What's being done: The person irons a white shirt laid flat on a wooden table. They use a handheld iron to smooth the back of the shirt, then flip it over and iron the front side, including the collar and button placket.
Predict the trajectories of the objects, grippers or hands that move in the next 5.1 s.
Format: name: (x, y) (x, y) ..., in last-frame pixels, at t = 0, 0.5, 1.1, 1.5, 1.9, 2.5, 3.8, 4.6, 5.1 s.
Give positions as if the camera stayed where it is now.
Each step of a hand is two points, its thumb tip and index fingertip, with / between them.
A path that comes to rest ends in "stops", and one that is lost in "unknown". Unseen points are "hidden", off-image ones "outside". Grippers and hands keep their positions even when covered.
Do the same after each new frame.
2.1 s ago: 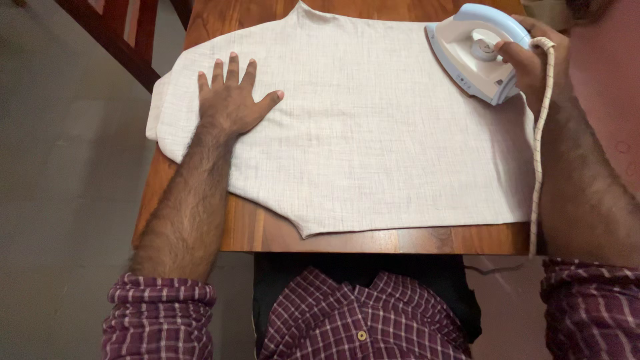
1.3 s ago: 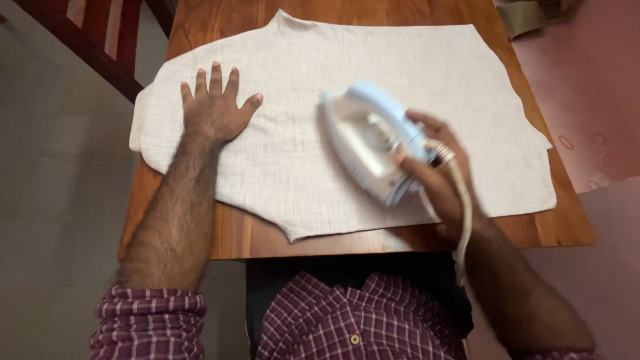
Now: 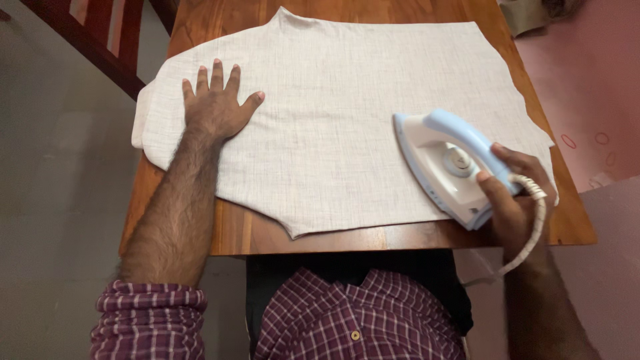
blue and white iron: (451, 166) (510, 164) (528, 160) (503, 122) (527, 129) (561, 148) (365, 171) (469, 169) (511, 169)
right hand: (484, 179)/(497, 151) (539, 180)/(559, 160) (556, 175)/(580, 153) (529, 134)/(547, 110) (552, 138)/(572, 120) (584, 163)/(612, 142) (389, 179)/(394, 151) (504, 182)/(516, 156) (548, 185)/(561, 165)

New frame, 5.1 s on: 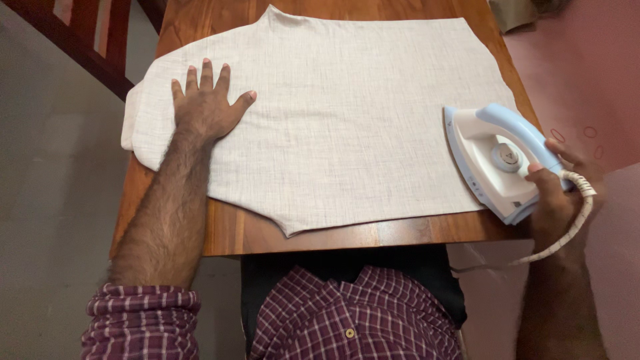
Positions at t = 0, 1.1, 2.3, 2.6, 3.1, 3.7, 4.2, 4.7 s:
blue and white iron: (501, 161) (526, 157) (346, 163) (328, 169) (437, 155) (515, 158) (405, 142) (342, 151)
left hand: (252, 95)/(223, 68) (253, 95)/(224, 68) (244, 91)/(224, 69) (243, 91)/(224, 69) (243, 91)/(223, 68) (245, 91)/(225, 69) (247, 91)/(225, 67) (266, 104)/(230, 69)
right hand: (536, 176)/(549, 155) (557, 170)/(573, 151) (376, 168)/(380, 142) (347, 176)/(353, 147) (468, 161)/(478, 140) (544, 169)/(562, 152) (428, 160)/(442, 128) (357, 162)/(366, 129)

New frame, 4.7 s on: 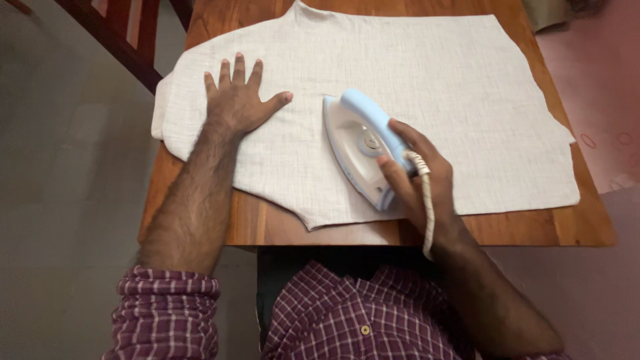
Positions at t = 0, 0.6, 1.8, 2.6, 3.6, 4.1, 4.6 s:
blue and white iron: (366, 147) (461, 151) (548, 161) (361, 171) (515, 156) (545, 159) (548, 158)
right hand: (381, 158)/(392, 125) (491, 166)/(506, 139) (582, 180)/(602, 156) (395, 185)/(399, 152) (546, 175)/(567, 151) (578, 174)/(600, 154) (566, 171)/(601, 149)

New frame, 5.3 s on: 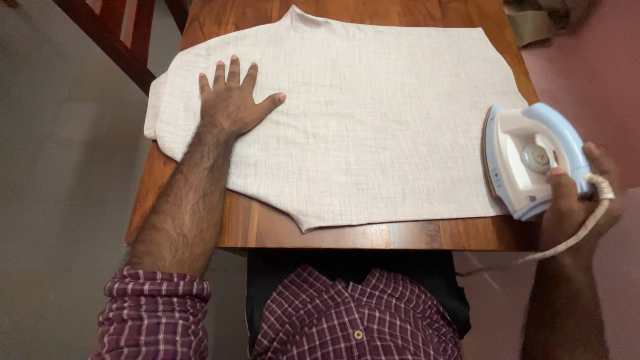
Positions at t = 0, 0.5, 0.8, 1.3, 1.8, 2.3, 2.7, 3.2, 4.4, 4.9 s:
blue and white iron: (531, 160) (516, 101) (511, 85) (509, 64) (528, 93) (544, 129) (548, 143) (480, 169) (493, 143) (340, 173)
right hand: (556, 175)/(583, 151) (541, 110)/(557, 84) (533, 88)/(548, 59) (528, 60)/(546, 34) (554, 103)/(576, 71) (573, 142)/(596, 112) (585, 167)/(610, 138) (515, 186)/(534, 161) (529, 160)/(532, 149) (364, 187)/(366, 160)

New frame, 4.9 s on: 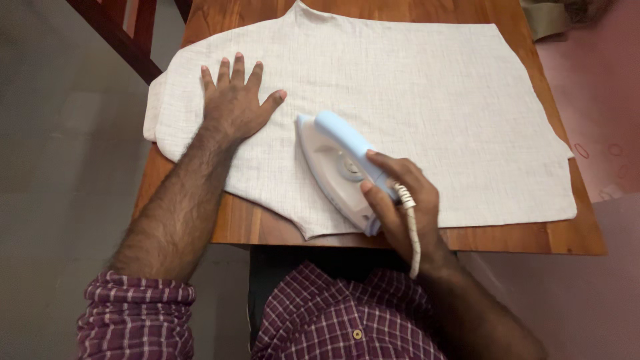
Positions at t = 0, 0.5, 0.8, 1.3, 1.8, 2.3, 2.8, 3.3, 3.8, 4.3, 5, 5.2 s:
blue and white iron: (345, 170) (429, 164) (489, 168) (547, 173) (531, 169) (387, 182) (459, 170) (534, 169) (535, 169) (467, 155) (401, 165) (442, 164)
right hand: (369, 185)/(372, 158) (461, 178)/(470, 152) (519, 183)/(533, 164) (579, 191)/(601, 170) (558, 199)/(580, 175) (422, 198)/(425, 174) (494, 183)/(503, 162) (566, 189)/(585, 165) (567, 189)/(587, 170) (503, 172)/(515, 151) (425, 173)/(433, 147) (474, 175)/(485, 150)

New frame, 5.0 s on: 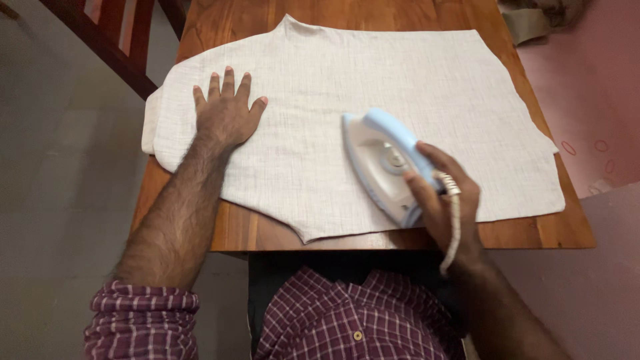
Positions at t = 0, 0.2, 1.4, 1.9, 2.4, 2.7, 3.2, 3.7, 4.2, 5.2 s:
blue and white iron: (389, 165) (428, 162) (543, 171) (442, 163) (398, 171) (443, 169) (506, 170) (530, 169) (451, 153) (461, 167)
right hand: (412, 172)/(419, 147) (459, 172)/(468, 148) (568, 184)/(592, 163) (475, 181)/(486, 160) (426, 177)/(433, 154) (473, 177)/(486, 157) (537, 182)/(555, 161) (558, 181)/(579, 164) (491, 167)/(498, 148) (496, 176)/(503, 158)

